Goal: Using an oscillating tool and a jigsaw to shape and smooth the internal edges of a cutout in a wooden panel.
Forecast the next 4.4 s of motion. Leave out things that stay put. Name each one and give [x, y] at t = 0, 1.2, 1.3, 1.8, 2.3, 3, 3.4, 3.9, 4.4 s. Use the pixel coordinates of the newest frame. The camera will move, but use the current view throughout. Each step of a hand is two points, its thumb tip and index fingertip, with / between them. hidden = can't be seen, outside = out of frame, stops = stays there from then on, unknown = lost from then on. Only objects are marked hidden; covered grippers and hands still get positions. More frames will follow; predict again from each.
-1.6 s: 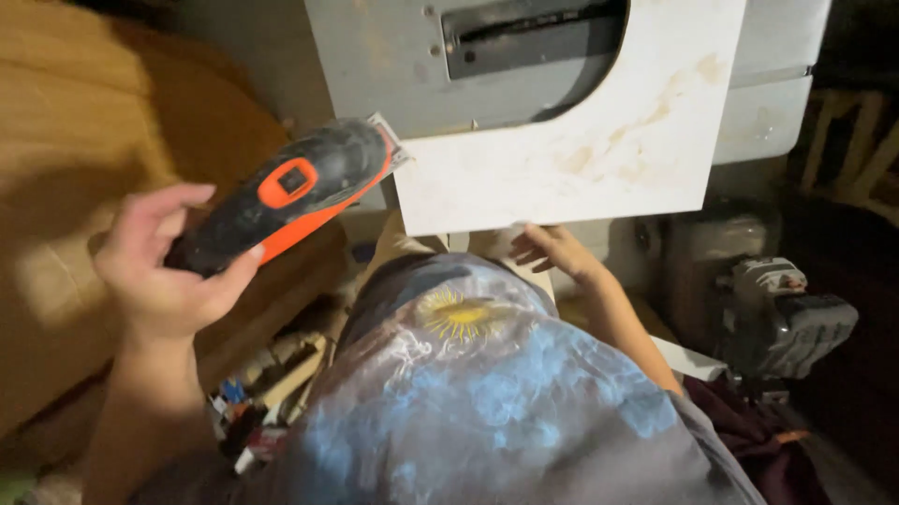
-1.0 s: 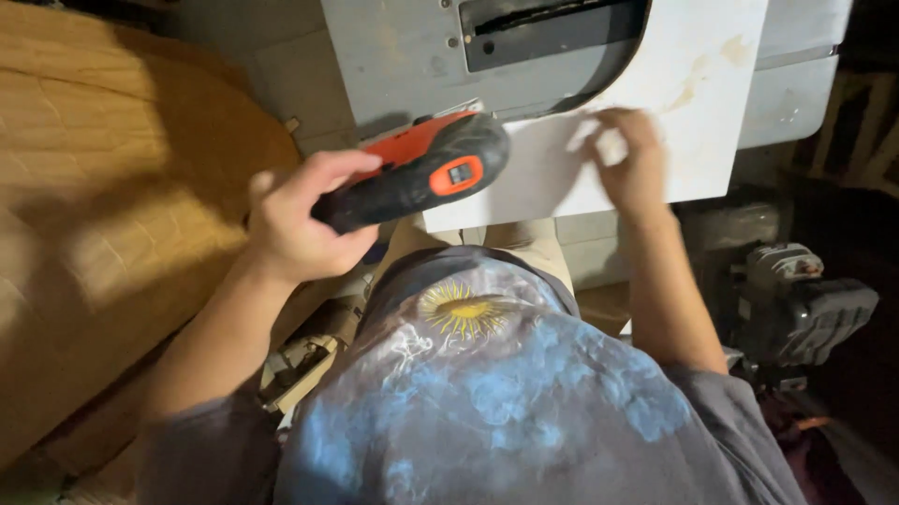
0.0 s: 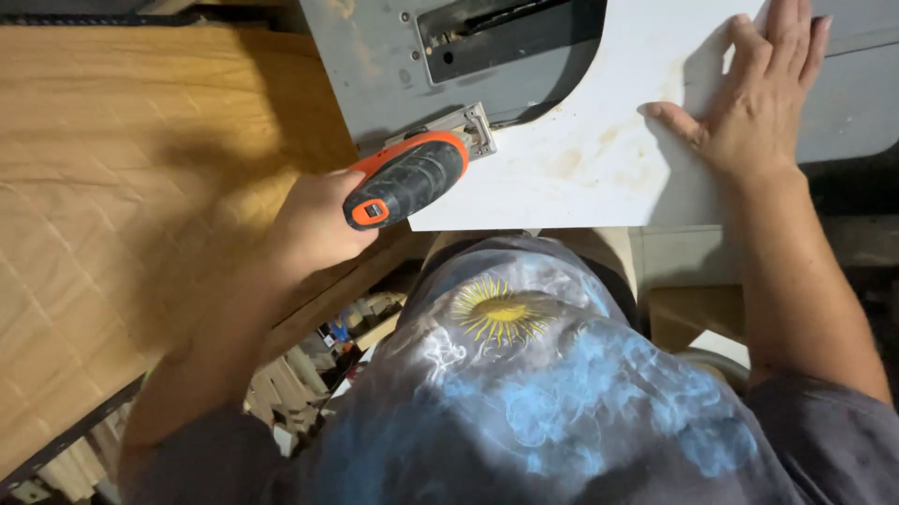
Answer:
orange and black jigsaw: [410, 177] [290, 206] [240, 234] [214, 278] [230, 228] [187, 213] [137, 152] [135, 205] [68, 93]
white panel with curved cutout: [625, 140] [615, 145] [626, 136] [629, 128] [629, 142] [601, 182] [573, 207] [598, 157] [591, 129]
left hand: [368, 222]/[357, 217] [275, 304]/[236, 289] [221, 325]/[187, 313] [213, 341]/[186, 341] [212, 266]/[192, 270] [158, 241]/[140, 241] [101, 175]/[82, 180] [89, 230]/[80, 228] [27, 117]/outside
right hand: [650, 112]/[733, 25] [652, 103]/[728, 3] [657, 98]/[745, 1] [633, 148]/[741, 86] [688, 165]/[706, 192] [654, 217]/[643, 247] [628, 243]/[608, 284] [710, 192]/[676, 249] [705, 141]/[670, 195]

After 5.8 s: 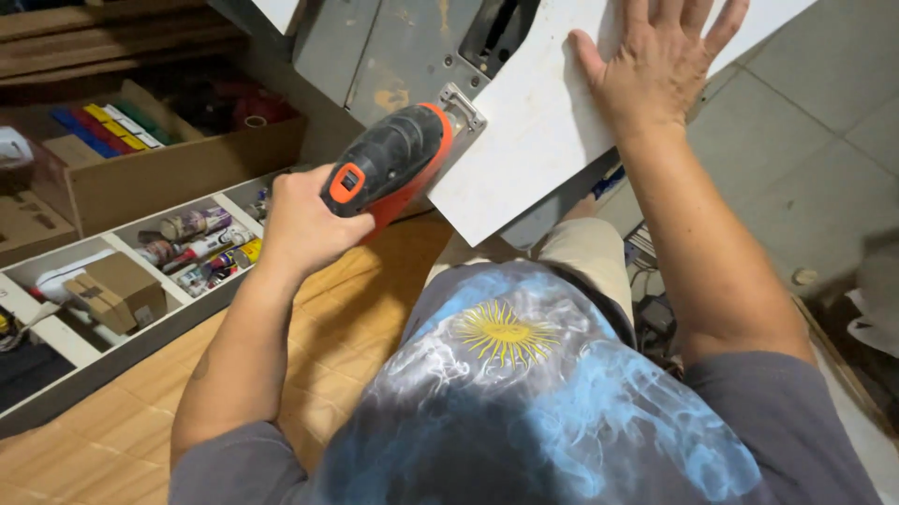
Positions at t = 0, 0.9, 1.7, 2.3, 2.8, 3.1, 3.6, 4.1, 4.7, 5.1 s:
orange and black jigsaw: [396, 159] [399, 169] [409, 183] [406, 138] [433, 124] [436, 104] [434, 107] [437, 104] [445, 95] [444, 97]
white panel with curved cutout: [597, 63] [668, 13] outside outside outside outside outside outside outside outside
left hand: [359, 214]/[336, 211] [369, 203]/[380, 191] [382, 243]/[368, 233] [376, 198]/[364, 202] [394, 193]/[384, 188] [395, 171]/[377, 171] [396, 174]/[374, 169] [399, 172]/[376, 166] [405, 162]/[381, 156] [403, 164]/[378, 154]
right hand: [574, 34]/outside [720, 15]/outside outside outside outside outside outside outside outside outside

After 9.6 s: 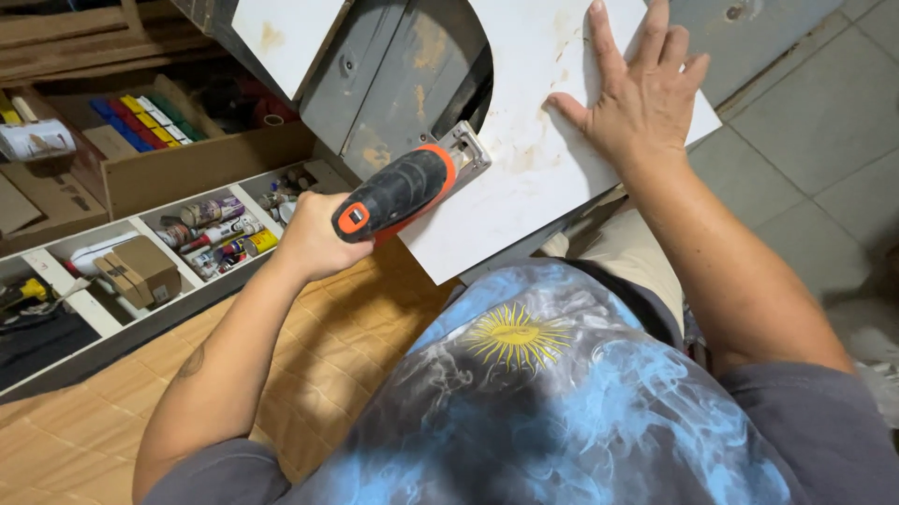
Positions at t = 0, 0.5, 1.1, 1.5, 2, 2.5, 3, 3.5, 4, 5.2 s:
orange and black jigsaw: [402, 191] [403, 187] [408, 182] [413, 178] [415, 175] [418, 172] [403, 189] [405, 189] [414, 178] [306, 287]
left hand: [363, 238]/[341, 232] [365, 236]/[346, 231] [368, 233]/[346, 227] [374, 229]/[348, 223] [381, 227]/[351, 221] [386, 226]/[357, 223] [366, 239]/[346, 237] [369, 236]/[346, 233] [378, 232]/[355, 228] [313, 324]/[306, 334]
right hand: [549, 98]/[597, 5] [550, 96]/[600, 3] [549, 99]/[597, 6] [549, 98]/[596, 6] [548, 101]/[597, 3] [547, 99]/[597, 4] [546, 96]/[597, 4] [546, 96]/[598, 4] [548, 98]/[598, 6] [480, 173]/[474, 146]

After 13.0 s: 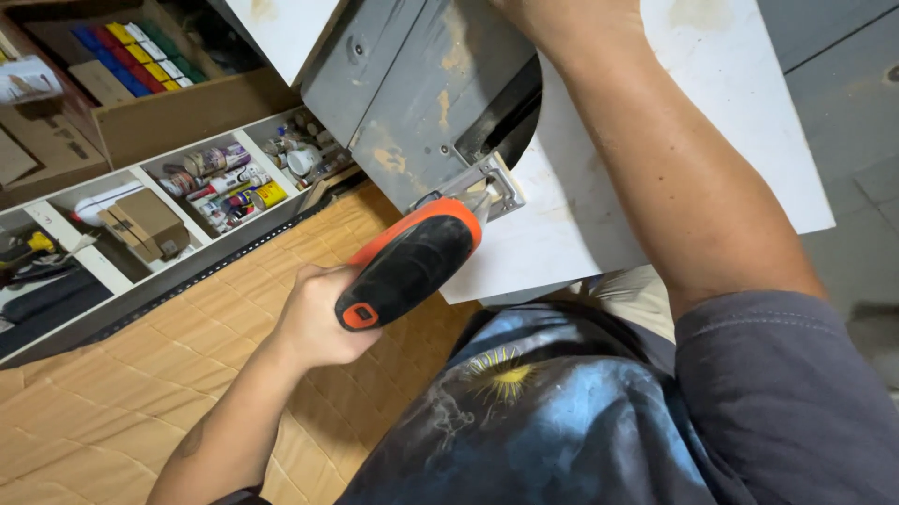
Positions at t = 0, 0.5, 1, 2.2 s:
orange and black jigsaw: [416, 255] [417, 252] [354, 296] [288, 339]
left hand: [375, 316]/[359, 310] [371, 312]/[359, 309] [349, 354]/[334, 346] [294, 366]/[285, 365]

